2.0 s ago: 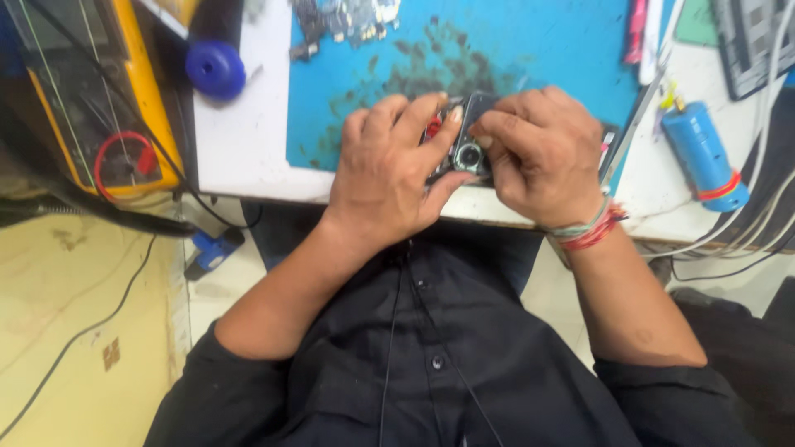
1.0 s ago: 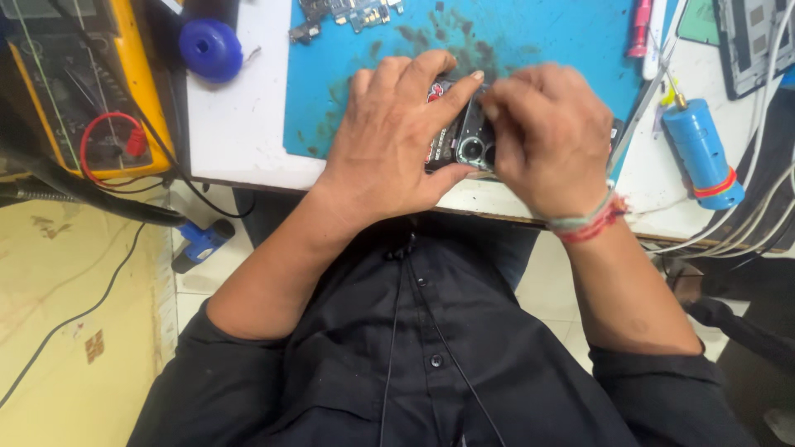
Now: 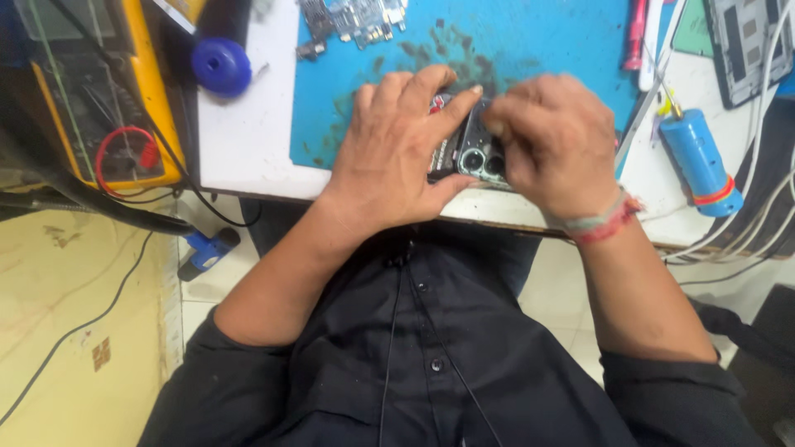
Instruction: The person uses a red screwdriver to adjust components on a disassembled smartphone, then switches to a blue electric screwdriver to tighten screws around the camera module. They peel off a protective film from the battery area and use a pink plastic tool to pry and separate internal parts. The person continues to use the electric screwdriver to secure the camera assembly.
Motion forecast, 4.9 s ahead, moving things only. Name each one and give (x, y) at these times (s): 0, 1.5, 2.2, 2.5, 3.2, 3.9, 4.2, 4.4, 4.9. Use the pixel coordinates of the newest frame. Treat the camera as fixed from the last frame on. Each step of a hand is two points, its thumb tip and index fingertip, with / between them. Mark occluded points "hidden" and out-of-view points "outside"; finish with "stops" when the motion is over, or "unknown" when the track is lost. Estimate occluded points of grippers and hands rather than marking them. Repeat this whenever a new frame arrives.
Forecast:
pink utility knife: hidden hidden hidden hidden (620, 154) (607, 200) (606, 177) (603, 154) (535, 221)
left hand: (472, 185)/(478, 89) (473, 185)/(478, 87) (473, 182)/(479, 86) (475, 187)/(477, 91) (472, 189)/(476, 98) (461, 177)/(473, 97) (462, 178)/(474, 97) (473, 181)/(478, 99) (468, 220)/(468, 164)
right hand: (507, 122)/(495, 120) (511, 120)/(502, 116) (511, 111)/(499, 106) (516, 114)/(504, 109) (501, 145)/(485, 137) (484, 188)/(465, 170) (477, 185)/(464, 170) (491, 190)/(471, 176) (494, 200)/(510, 196)

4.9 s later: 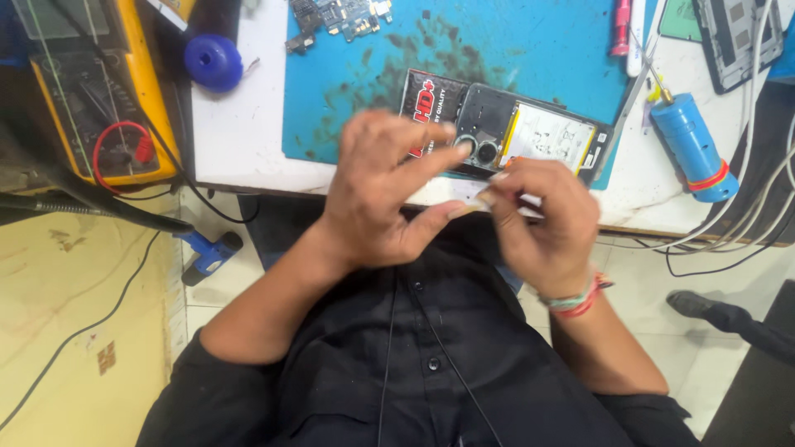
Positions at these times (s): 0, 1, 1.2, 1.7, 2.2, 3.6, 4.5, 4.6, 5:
disassembled smartphone: (532, 134) (522, 142) (513, 128) (517, 124) (512, 122) (506, 99) stops
pink utility knife: (528, 204) (597, 66) stops
blue electric screwdriver: (692, 147) (666, 136) (708, 163) (522, 257) (531, 255) (516, 262) stops
left hand: (463, 207)/(461, 150) (462, 177)/(469, 76) (464, 179)/(451, 85) (458, 188)/(454, 83) (459, 187)/(448, 83) (465, 189)/(440, 79) stops
right hand: (489, 188)/(505, 183) (643, 155)/(688, 123) (668, 177)/(721, 144) (495, 265)/(526, 232) (512, 258)/(535, 231) (502, 267)/(529, 238) stops

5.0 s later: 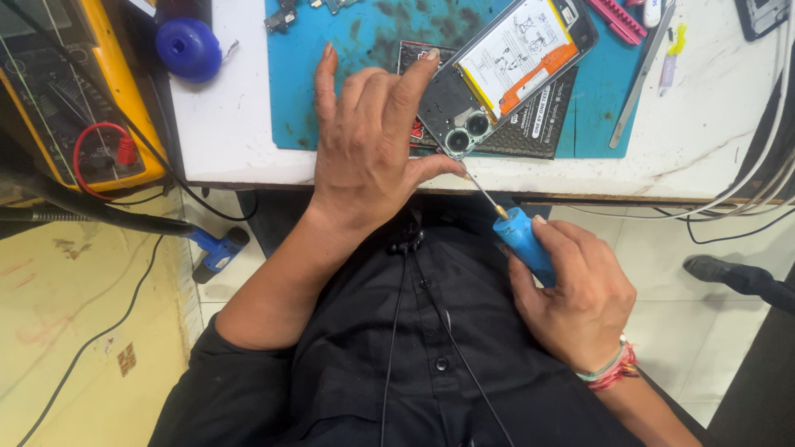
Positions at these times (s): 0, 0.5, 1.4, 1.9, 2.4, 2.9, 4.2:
disassembled smartphone: (504, 71) (504, 71) (507, 68) (508, 58) (451, 68) (448, 69) (454, 72)
blue electric screwdriver: (528, 247) (520, 237) (526, 247) (538, 168) (599, 190) (584, 225) (564, 264)
left hand: (466, 176)/(426, 53) (465, 178)/(428, 55) (422, 200)/(408, 198) (459, 177)/(444, 103) (480, 193)/(493, 160) (487, 175)/(492, 136) (447, 217)/(449, 210)
right hand: (517, 256)/(538, 222) (503, 246)/(530, 214) (505, 259)/(534, 222) (535, 155)/(541, 116) (571, 195)/(611, 157) (559, 221)/(601, 202) (542, 287)/(560, 239)

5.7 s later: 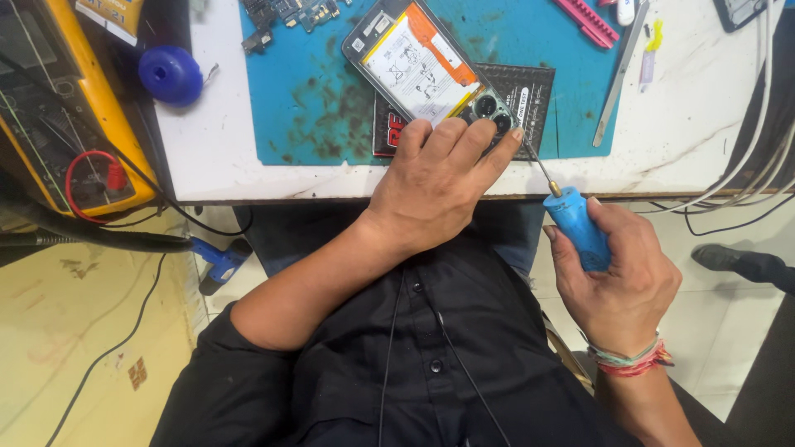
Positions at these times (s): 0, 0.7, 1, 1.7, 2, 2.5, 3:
blue electric screwdriver: (579, 230) (579, 233) (583, 225) (582, 210) (592, 198) (595, 194) (583, 216)
right hand: (556, 227)/(593, 211) (555, 233)/(592, 213) (557, 224)/(595, 202) (556, 213)/(594, 186) (563, 207)/(600, 175) (569, 200)/(604, 168) (552, 213)/(594, 193)

